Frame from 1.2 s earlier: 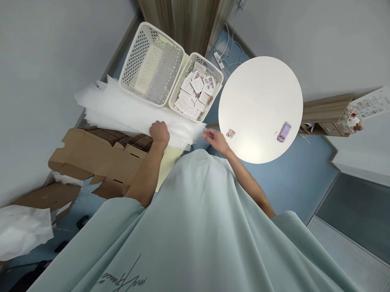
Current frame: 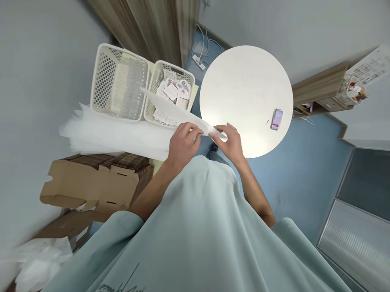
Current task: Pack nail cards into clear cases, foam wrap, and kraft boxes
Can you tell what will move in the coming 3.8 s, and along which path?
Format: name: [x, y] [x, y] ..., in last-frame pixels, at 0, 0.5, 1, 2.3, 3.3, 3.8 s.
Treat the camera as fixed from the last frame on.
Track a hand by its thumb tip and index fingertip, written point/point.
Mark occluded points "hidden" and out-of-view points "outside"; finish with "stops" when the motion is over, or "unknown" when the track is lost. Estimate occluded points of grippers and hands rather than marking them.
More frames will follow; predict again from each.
white foam wrap sheet: [185, 117] [255, 120] [250, 128] [242, 123] [237, 123] [236, 124]
left hand: [198, 134]/[203, 134] [239, 126]/[233, 123] [241, 135]/[236, 129] [231, 129]/[230, 129] [216, 137]/[219, 133] [219, 134]/[221, 130]
right hand: [209, 132]/[210, 130] [259, 128]/[254, 131] [250, 134]/[250, 137] [242, 130]/[245, 135] [247, 129]/[248, 131] [248, 133]/[248, 133]

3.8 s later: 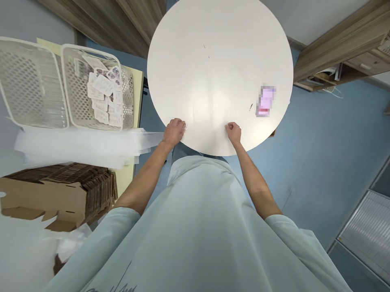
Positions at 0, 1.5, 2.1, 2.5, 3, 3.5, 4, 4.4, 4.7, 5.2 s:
white foam wrap sheet: [206, 116] [76, 141] [67, 147] stops
clear hinged plastic case: hidden hidden hidden hidden hidden hidden [3, 95] [128, 114] [184, 119] [208, 122]
left hand: [184, 131]/[187, 126] [74, 163]/[70, 161] [38, 153]/[32, 149] [31, 117]/[39, 107] [51, 122]/[52, 110] [53, 121]/[60, 114] [7, 98]/[17, 93] [113, 114]/[120, 108] [179, 115]/[179, 112] [209, 125]/[200, 123]
right hand: [226, 126]/[227, 126] [85, 152]/[91, 153] [91, 158]/[94, 156] [86, 153]/[88, 149] [86, 147]/[88, 144] [86, 145]/[87, 143] [74, 129]/[77, 122] [126, 126]/[129, 96] [177, 129]/[188, 104] [199, 132]/[209, 116]

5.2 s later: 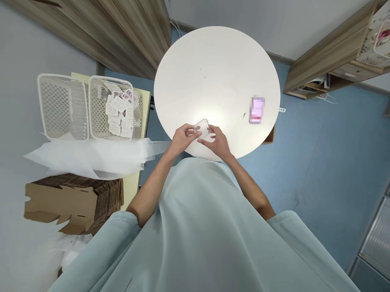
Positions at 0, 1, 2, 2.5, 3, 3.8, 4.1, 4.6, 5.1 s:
press-on nail card: [182, 137] [182, 137] [182, 137] [182, 137] [182, 137] [184, 136] [185, 136] [200, 132] [202, 142]
clear hinged plastic case: [204, 130] [204, 130] [199, 145] [201, 145] [196, 144] [158, 149] [159, 146] [184, 138] [203, 135]
left hand: [203, 132]/[197, 130] [205, 140]/[199, 121] [201, 152]/[200, 138] [194, 156]/[198, 140] [193, 147]/[194, 135] [156, 151]/[154, 144] [157, 148]/[155, 140] [181, 138]/[180, 133] [198, 135]/[200, 129]
right hand: [196, 139]/[205, 124] [209, 129]/[208, 132] [199, 157]/[198, 140] [206, 143]/[204, 140] [197, 139]/[200, 137] [184, 138]/[186, 131] [183, 136]/[187, 132] [201, 131]/[206, 129] [206, 140]/[207, 138]

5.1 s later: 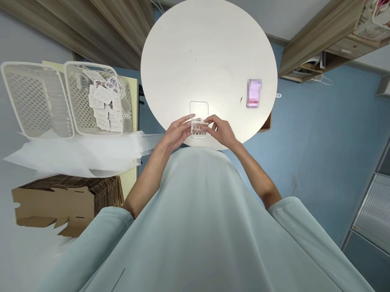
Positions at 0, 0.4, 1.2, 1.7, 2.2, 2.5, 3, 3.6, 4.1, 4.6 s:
press-on nail card: [199, 128] [201, 130] [200, 136] [196, 128] [201, 125] [200, 125] [185, 128] [178, 128] [173, 130] [167, 133]
white foam wrap sheet: [76, 156] [76, 156] [76, 156] [76, 156] [76, 156] [76, 156] [76, 156] [76, 156] [76, 156] [65, 158]
clear hinged plastic case: [199, 122] [200, 122] [200, 127] [196, 128] [201, 125] [200, 125] [185, 128] [178, 128] [173, 130] [167, 133]
left hand: [194, 121]/[195, 116] [194, 120]/[196, 116] [194, 127]/[196, 122] [189, 121]/[192, 118] [193, 122]/[193, 116] [197, 131]/[193, 126] [184, 133]/[181, 130] [176, 135]/[175, 130] [134, 154]/[133, 148] [88, 162]/[75, 159]
right hand: [203, 127]/[204, 124] [204, 127]/[203, 124] [206, 105]/[205, 110] [203, 135]/[204, 131] [204, 129]/[208, 133] [203, 129]/[208, 133] [191, 132]/[193, 135] [185, 131]/[187, 134] [160, 131]/[163, 132] [109, 147]/[116, 147]

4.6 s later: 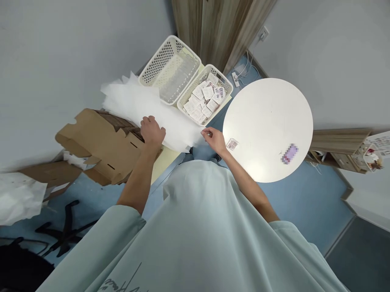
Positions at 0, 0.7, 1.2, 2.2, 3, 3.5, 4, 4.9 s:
press-on nail card: [232, 144] [232, 144] hidden hidden [236, 144] [256, 148] [252, 151] [254, 151]
white foam wrap sheet: [155, 115] [173, 96] [224, 117] [263, 144] [255, 140] stops
clear hinged plastic case: [232, 144] [232, 144] hidden hidden [236, 144] [256, 148] [252, 151] [254, 151]
left hand: [164, 127]/[156, 118] [180, 127]/[177, 110] unknown
right hand: [201, 132]/[201, 134] [174, 109]/[177, 114] [238, 123]/[233, 126] [273, 149]/[268, 155] [268, 146]/[268, 148] [260, 156]/[263, 157] [260, 158]/[260, 155] [256, 157]/[255, 159]

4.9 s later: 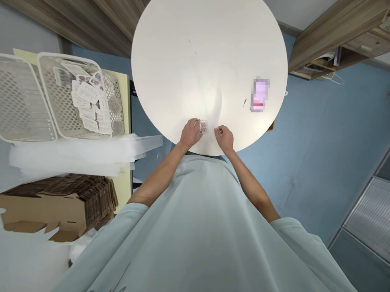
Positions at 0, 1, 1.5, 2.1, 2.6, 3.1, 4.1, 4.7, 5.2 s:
white foam wrap sheet: [204, 109] [194, 106] [194, 106] [198, 109] [193, 106] [190, 101] [197, 114] [197, 109] [197, 107]
left hand: [200, 134]/[202, 121] [192, 128]/[192, 129] [192, 130]/[196, 125] [198, 142]/[205, 129] [199, 137]/[201, 129] [193, 124]/[191, 126] [202, 138]/[200, 128] [196, 123]/[193, 127] [199, 121]/[200, 114]
right hand: [215, 129]/[216, 132] [205, 127]/[208, 126] [203, 126]/[206, 129] [207, 127]/[210, 129] [211, 132]/[204, 127] [203, 119]/[203, 118] [203, 139]/[200, 129] [201, 119]/[203, 115] [202, 121]/[197, 115]

